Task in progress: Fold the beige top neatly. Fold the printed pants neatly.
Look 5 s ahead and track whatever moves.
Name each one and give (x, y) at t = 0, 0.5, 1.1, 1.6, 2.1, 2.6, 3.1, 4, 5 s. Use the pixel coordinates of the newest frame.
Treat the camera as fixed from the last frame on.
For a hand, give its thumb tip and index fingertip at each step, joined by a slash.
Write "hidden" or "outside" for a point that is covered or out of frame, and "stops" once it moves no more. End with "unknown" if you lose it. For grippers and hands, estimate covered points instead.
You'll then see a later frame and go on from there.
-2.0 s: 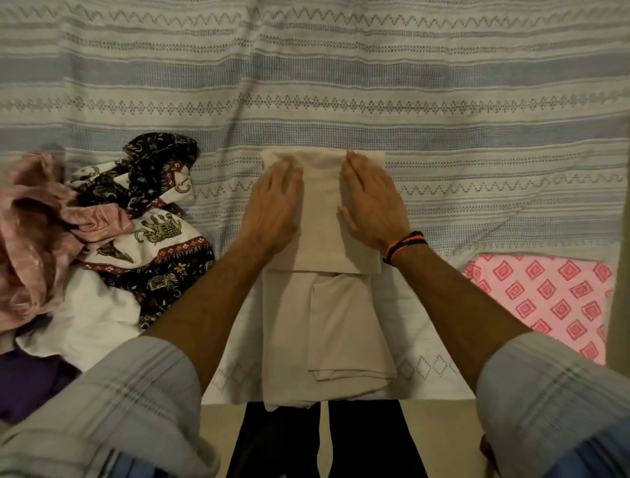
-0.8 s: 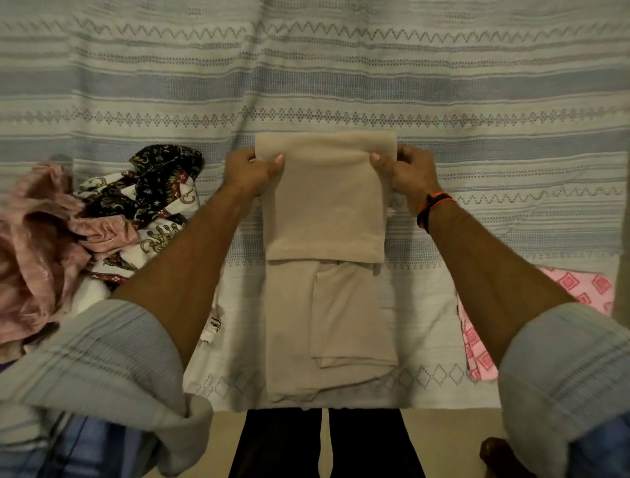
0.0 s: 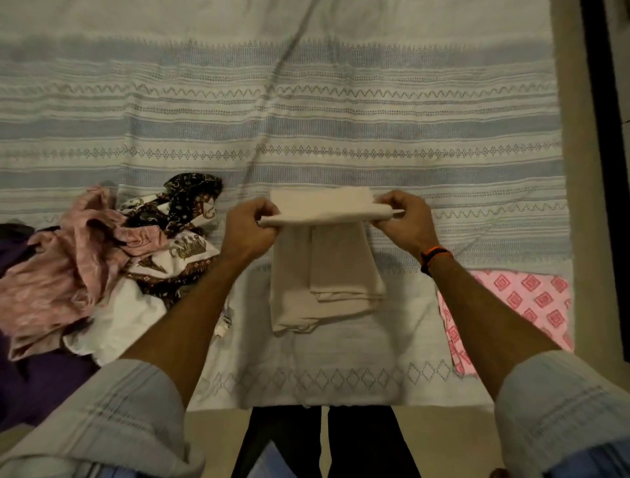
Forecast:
beige top: (325, 241) (323, 264) (321, 267) (322, 267) (323, 266) (362, 251) (476, 219) (489, 207) (498, 203)
left hand: (280, 229)/(281, 220) (276, 317)/(285, 310) (298, 300)/(293, 235) (300, 274)/(263, 248) (305, 265)/(288, 254) (340, 251)/(324, 236) (462, 217)/(443, 204) (485, 233)/(474, 193) (443, 317)/(400, 281)
right hand: (373, 222)/(375, 209) (378, 310)/(366, 299) (336, 308)/(344, 230) (337, 272)/(372, 240) (344, 260)/(360, 251) (394, 246)/(408, 238) (518, 211)/(523, 206) (514, 217)/(528, 189) (489, 296)/(494, 266)

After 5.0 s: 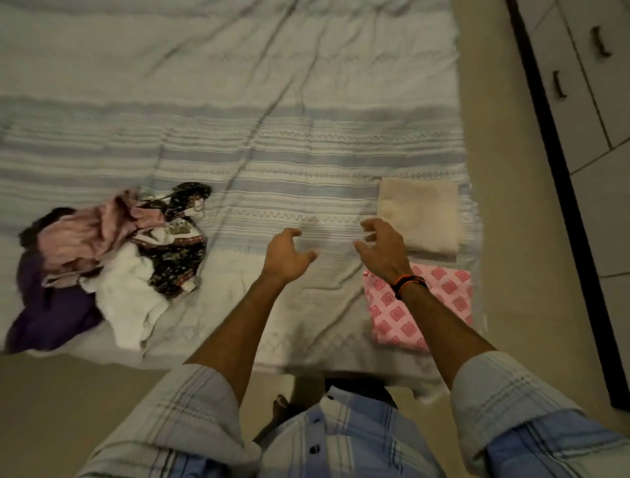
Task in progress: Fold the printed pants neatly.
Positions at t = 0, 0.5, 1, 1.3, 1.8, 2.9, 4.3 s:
elephant-print pants: (175, 237) (175, 237) (175, 237) (175, 237) (175, 237) (129, 230) (34, 160)
left hand: (319, 251)/(298, 231) (182, 333)/(163, 313) (138, 310)/(121, 303) (134, 294)/(122, 292) (162, 292)/(158, 289) (129, 258)/(108, 242) outside
right hand: (355, 242)/(362, 226) (221, 316)/(230, 293) (179, 289)/(183, 271) (169, 277)/(174, 262) (177, 285)/(188, 277) (101, 239)/(101, 238) outside

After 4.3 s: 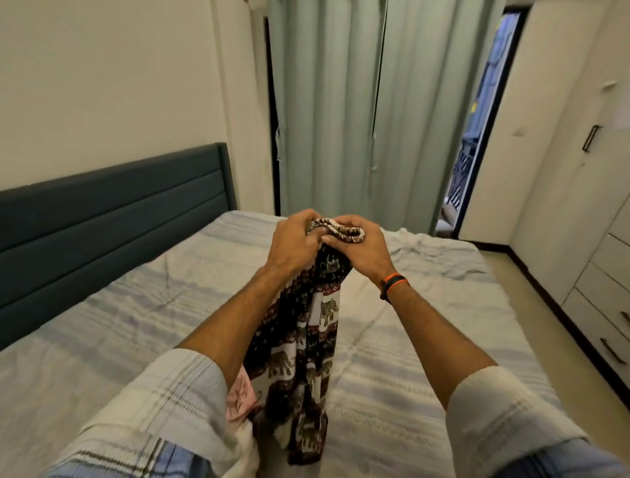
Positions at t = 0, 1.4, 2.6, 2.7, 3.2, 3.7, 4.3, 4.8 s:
elephant-print pants: (300, 340) (384, 279) (397, 227) (400, 216) (405, 270) (394, 317) (391, 330) (398, 336)
left hand: (324, 225)/(324, 223) (368, 187)/(351, 187) (381, 79)/(370, 84) (383, 62)/(372, 68) (374, 155)/(370, 160) (361, 216)/(346, 220) (402, 227)/(395, 235) (404, 272)/(410, 245)
right hand: (322, 241)/(331, 224) (448, 169)/(451, 171) (496, 76)/(498, 76) (504, 58)/(506, 59) (474, 149)/(475, 154) (439, 216)/(451, 221) (407, 232)/(414, 239) (408, 245)/(400, 244)

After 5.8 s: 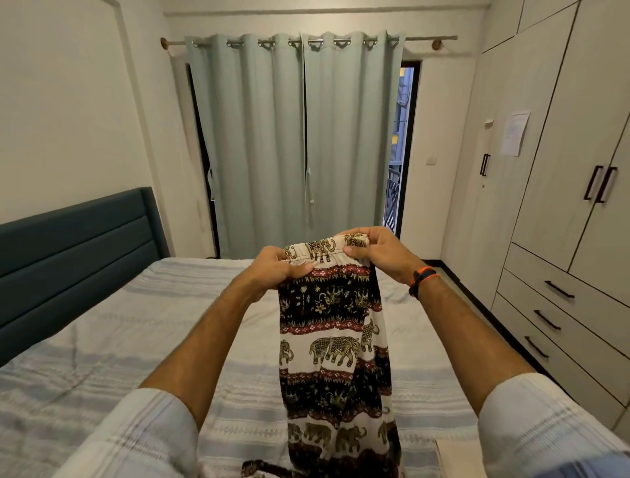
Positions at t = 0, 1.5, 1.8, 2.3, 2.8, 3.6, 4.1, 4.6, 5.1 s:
elephant-print pants: (333, 360) (305, 268) (304, 284) (309, 310) (324, 410) outside (311, 374) (306, 220) (318, 319)
left hand: (314, 269)/(307, 269) (298, 119)/(288, 111) (293, 148)/(283, 151) (287, 163)/(281, 164) (306, 290)/(299, 293) (315, 432)/(304, 435) (291, 295)/(287, 302) (285, 159)/(286, 160) (293, 316)/(293, 319)
right hand: (346, 251)/(339, 241) (364, 132)/(364, 133) (366, 149)/(360, 156) (369, 159)/(357, 165) (370, 283)/(362, 287) (364, 419)/(370, 427) (328, 289)/(339, 294) (337, 159)/(335, 160) (346, 313)/(358, 322)

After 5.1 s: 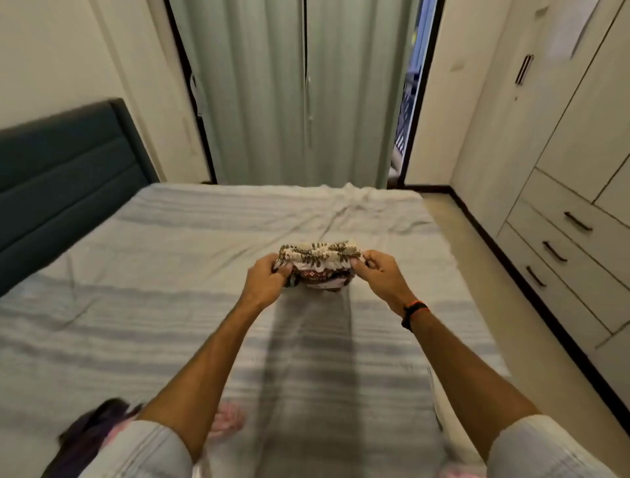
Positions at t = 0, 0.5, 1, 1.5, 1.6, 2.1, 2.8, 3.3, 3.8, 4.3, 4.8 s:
elephant-print pants: (317, 268) (328, 356) (343, 438) outside outside outside outside (325, 455) (323, 444) (323, 464) (325, 476)
left hand: (288, 264)/(289, 267) (310, 427)/(303, 429) outside outside outside outside outside outside outside/(293, 476) outside outside
right hand: (351, 262)/(365, 273) (371, 419)/(382, 432) outside outside outside outside outside outside outside/(366, 467) outside outside

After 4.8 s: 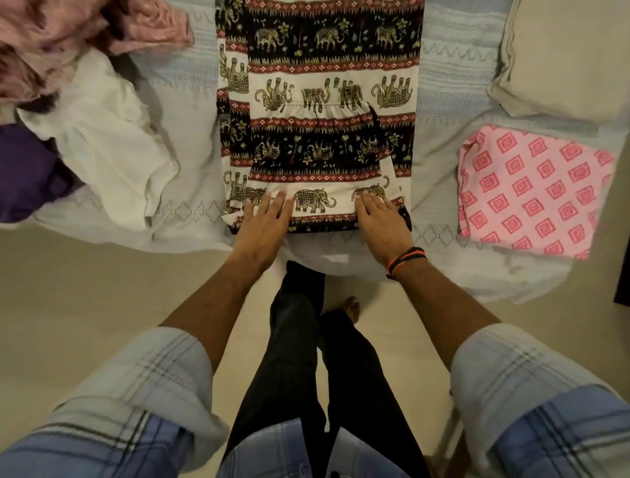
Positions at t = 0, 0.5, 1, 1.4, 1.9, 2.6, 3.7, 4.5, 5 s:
elephant-print pants: (317, 108) (332, 147) (349, 213) (344, 164) (328, 104) (325, 94) (322, 84) (323, 71) (322, 33)
left hand: (265, 229)/(289, 191) (266, 280)/(285, 260) (274, 323)/(291, 294) (261, 233)/(270, 212) (247, 112)/(251, 92) (242, 49)/(244, 42) (262, 86)/(231, 95) (275, 86)/(251, 75) (271, 76)/(259, 24)
right hand: (375, 220)/(360, 188) (409, 261)/(393, 252) (438, 300)/(422, 290) (442, 210)/(423, 201) (428, 95)/(415, 91) (411, 51)/(398, 37) (386, 82)/(423, 74) (372, 69)/(388, 61) (380, 67)/(391, 15)

